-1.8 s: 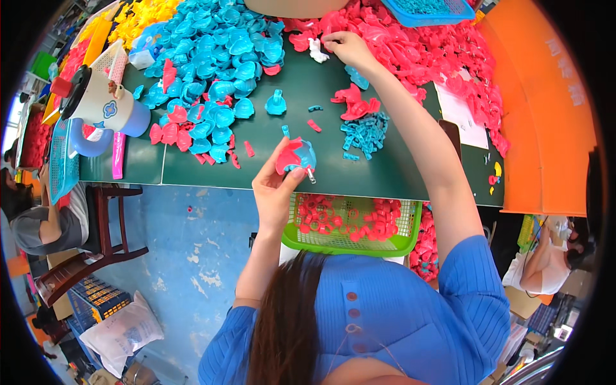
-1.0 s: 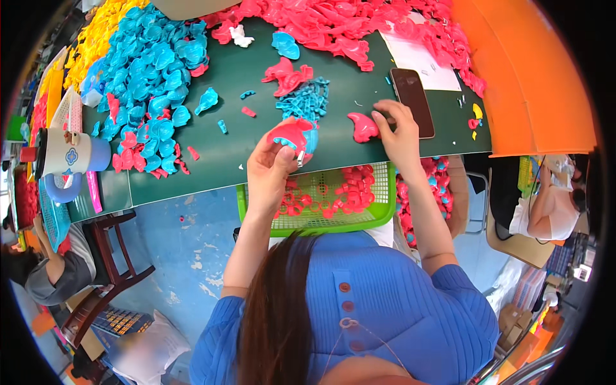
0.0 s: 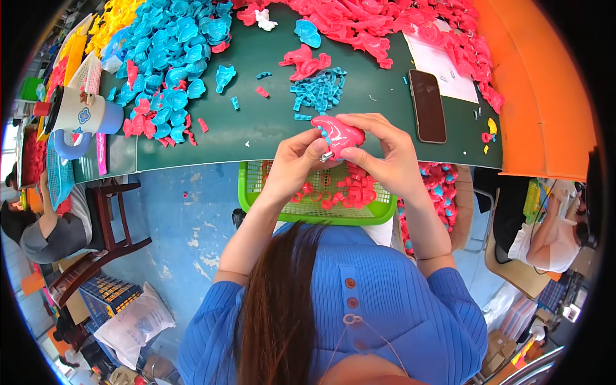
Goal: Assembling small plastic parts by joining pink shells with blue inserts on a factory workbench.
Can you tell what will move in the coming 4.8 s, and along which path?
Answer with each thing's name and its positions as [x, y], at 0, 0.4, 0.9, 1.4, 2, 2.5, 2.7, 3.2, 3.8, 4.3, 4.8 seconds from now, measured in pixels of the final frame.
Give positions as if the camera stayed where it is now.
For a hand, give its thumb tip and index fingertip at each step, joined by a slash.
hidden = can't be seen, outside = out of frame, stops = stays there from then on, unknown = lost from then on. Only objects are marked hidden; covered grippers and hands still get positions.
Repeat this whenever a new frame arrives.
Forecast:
pink shell with blue insert and metal pin: [325, 147] [324, 147] [345, 141] [339, 143] [307, 142] [311, 143] [311, 150] [319, 152] [352, 160] hidden hidden
pink shell half: [340, 133] [339, 134] [338, 123] [339, 158] [310, 153] [313, 156] [313, 163] [321, 166] [351, 173] hidden hidden
small pink ring cap: hidden hidden hidden hidden hidden hidden hidden [349, 151] [375, 163] hidden hidden
left hand: [323, 139]/[336, 131] [323, 139]/[337, 130] [330, 138]/[342, 130] [335, 157]/[328, 125] [314, 159]/[303, 127] [317, 164]/[306, 128] [317, 172]/[305, 132] [327, 174]/[315, 131] [353, 181]/[352, 147] [371, 180]/[380, 165] [343, 182]/[352, 165]
right hand: [345, 154]/[343, 118] [343, 156]/[342, 122] [345, 152]/[348, 111] [350, 163]/[359, 138] [325, 187]/[320, 156] [325, 189]/[319, 176] [334, 182]/[329, 163] [352, 162]/[349, 139] [361, 169]/[364, 147] [437, 198]/[441, 205] [431, 41]/[435, 39]

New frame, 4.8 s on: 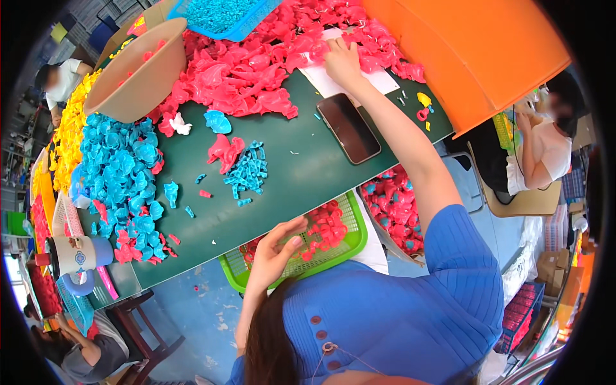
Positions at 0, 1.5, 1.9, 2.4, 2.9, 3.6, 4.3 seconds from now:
pink shell with metal pin: hidden [252, 219] [238, 223] [251, 214] [254, 215] [243, 220] [184, 249]
small blue toothed insert: hidden hidden [255, 141] hidden hidden hidden [193, 240]
left hand: [300, 241]/[303, 221] [255, 239]/[238, 201] [243, 242]/[223, 208] [260, 236]/[238, 198] [263, 239]/[239, 198] [242, 238]/[236, 202] [181, 254]/[172, 238]
right hand: [326, 59]/[328, 54] [275, 157]/[272, 150] [261, 139]/[260, 134] [258, 196]/[255, 191] [261, 196]/[258, 194] [262, 219]/[250, 207] [182, 213]/[181, 207]

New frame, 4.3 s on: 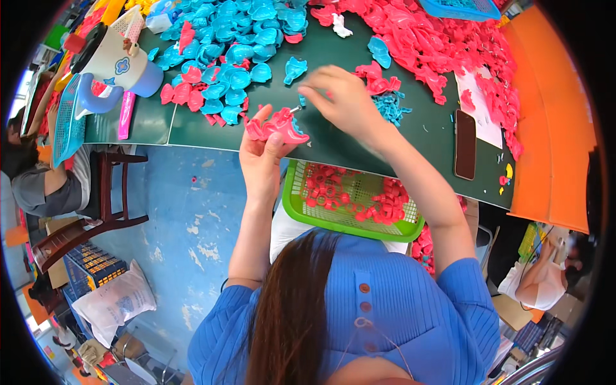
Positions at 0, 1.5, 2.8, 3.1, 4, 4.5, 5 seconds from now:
pink shell with metal pin: [279, 128] [383, 153] [375, 152] [378, 152] [325, 126] [317, 124] [327, 126]
small blue toothed insert: [297, 127] [389, 169] [383, 164] [387, 161] [324, 137] [317, 135] [326, 137]
blue curved insert: hidden [392, 132] [382, 137] [388, 136] [344, 126] [336, 124] [346, 128]
pink shell half: [370, 72] [370, 72] [370, 72] [370, 72] [370, 72] [369, 72] [376, 56]
left hand: [278, 131]/[267, 109] [370, 142]/[379, 137] [367, 141]/[374, 135] [368, 132]/[373, 124] [334, 137]/[319, 108] [325, 135]/[312, 107] [334, 138]/[323, 110]
right hand: [306, 94]/[306, 88] [403, 136]/[404, 131] [392, 148]/[392, 137] [397, 144]/[398, 134] [397, 51]/[404, 48] [363, 76]/[370, 63] [377, 51]/[376, 45]

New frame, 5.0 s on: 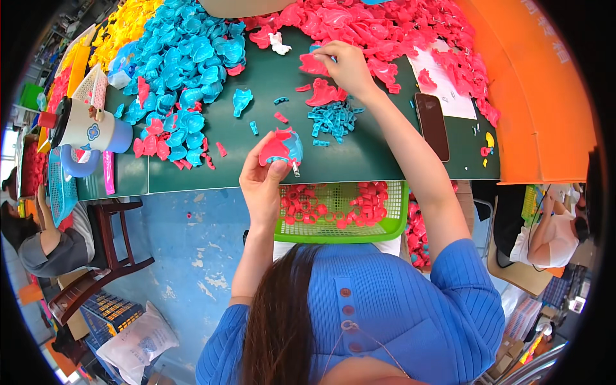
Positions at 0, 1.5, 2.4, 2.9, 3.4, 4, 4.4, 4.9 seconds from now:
pink shell with metal pin: [275, 149] [344, 172] [343, 170] [346, 153] [352, 158] [347, 165] [347, 170] [341, 161]
small blue toothed insert: [276, 160] [341, 161] [339, 155] [348, 148] [346, 142] hidden hidden hidden
blue curved insert: [294, 146] hidden hidden hidden [363, 165] [351, 153] [351, 158] [342, 150]
pink shell half: [315, 64] [361, 159] [359, 156] [366, 152] [367, 151] [369, 156] [369, 162] [361, 150]
left hand: [282, 159]/[270, 134] [334, 161]/[340, 155] [334, 155]/[343, 153] [356, 175]/[344, 139] [351, 163]/[353, 149] [360, 181]/[342, 138] [358, 187]/[338, 138] [359, 179]/[328, 132]
right hand: [317, 58]/[315, 52] [358, 178]/[357, 147] [356, 174]/[356, 147] [365, 165]/[362, 139] [366, 169]/[363, 135] [363, 182]/[363, 141] [364, 189]/[365, 147] [356, 175]/[362, 136]

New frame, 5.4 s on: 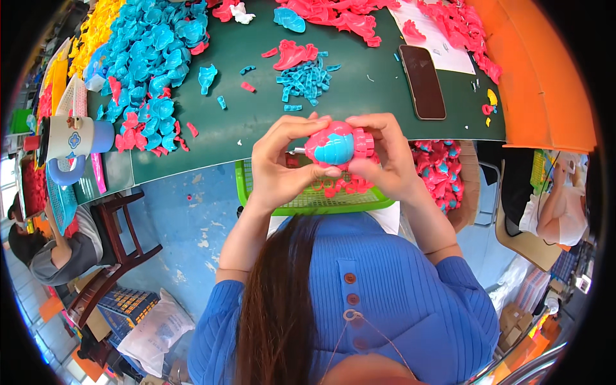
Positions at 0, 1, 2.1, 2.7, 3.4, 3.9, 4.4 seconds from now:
pink shell with metal pin: [339, 131] [335, 141] [321, 143] [327, 158] [335, 147] [326, 134] [322, 135]
small blue toothed insert: hidden hidden hidden hidden [357, 155] [345, 149] [337, 149]
blue curved insert: [334, 150] [330, 156] [322, 131] [328, 143] [331, 129] [329, 117] [334, 111]
pink shell half: [345, 166] hidden [337, 132] [349, 141] [380, 91] stops
left hand: [340, 178]/[325, 123] [343, 174]/[329, 130] [336, 163]/[309, 112] [336, 174]/[319, 123] [311, 140]/[329, 122] [325, 144]/[326, 117] [308, 140]/[315, 119]
right hand: [347, 166]/[350, 122] [343, 164]/[344, 133] [343, 157]/[343, 117] [364, 156]/[353, 123] [344, 135]/[338, 118] [346, 118]/[347, 114] [353, 108]/[350, 95]

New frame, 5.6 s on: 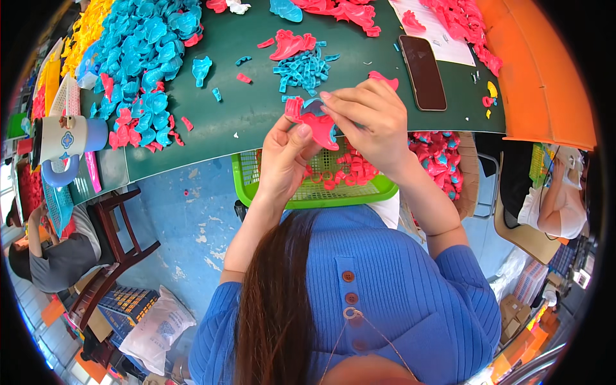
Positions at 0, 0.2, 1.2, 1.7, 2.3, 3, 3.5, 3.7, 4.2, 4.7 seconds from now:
pink shell with metal pin: [315, 126] [313, 126] [321, 142] [315, 110] [301, 110] [312, 109] [308, 112] [314, 112] [328, 124] [330, 125]
small blue toothed insert: [333, 135] [331, 135] [319, 160] [304, 121] [287, 117] [295, 113] [291, 110] [296, 111] [318, 124] [319, 123]
blue curved insert: [314, 106] [312, 107] [343, 143] [337, 119] [318, 122] [325, 121] [316, 123] [324, 126] [340, 149] [345, 146]
pink shell half: [384, 81] [384, 81] hidden hidden [377, 86] [368, 83] [372, 76] [376, 76] stops
left hand: [302, 124]/[311, 108] [300, 125]/[309, 109] [296, 114]/[336, 128] [322, 134]/[307, 92] [318, 138]/[286, 94] [326, 141]/[291, 88] [314, 146]/[292, 89] [322, 148]/[293, 88] [339, 163]/[313, 96] [340, 160]/[314, 95]
right hand: [332, 109]/[330, 99] [330, 113]/[327, 103] [342, 96]/[335, 103] [337, 91]/[344, 106] [378, 96]/[381, 79] [371, 98]/[373, 72] [372, 87]/[377, 63] [371, 91]/[376, 69] [349, 148]/[348, 137] [350, 141]/[350, 138]

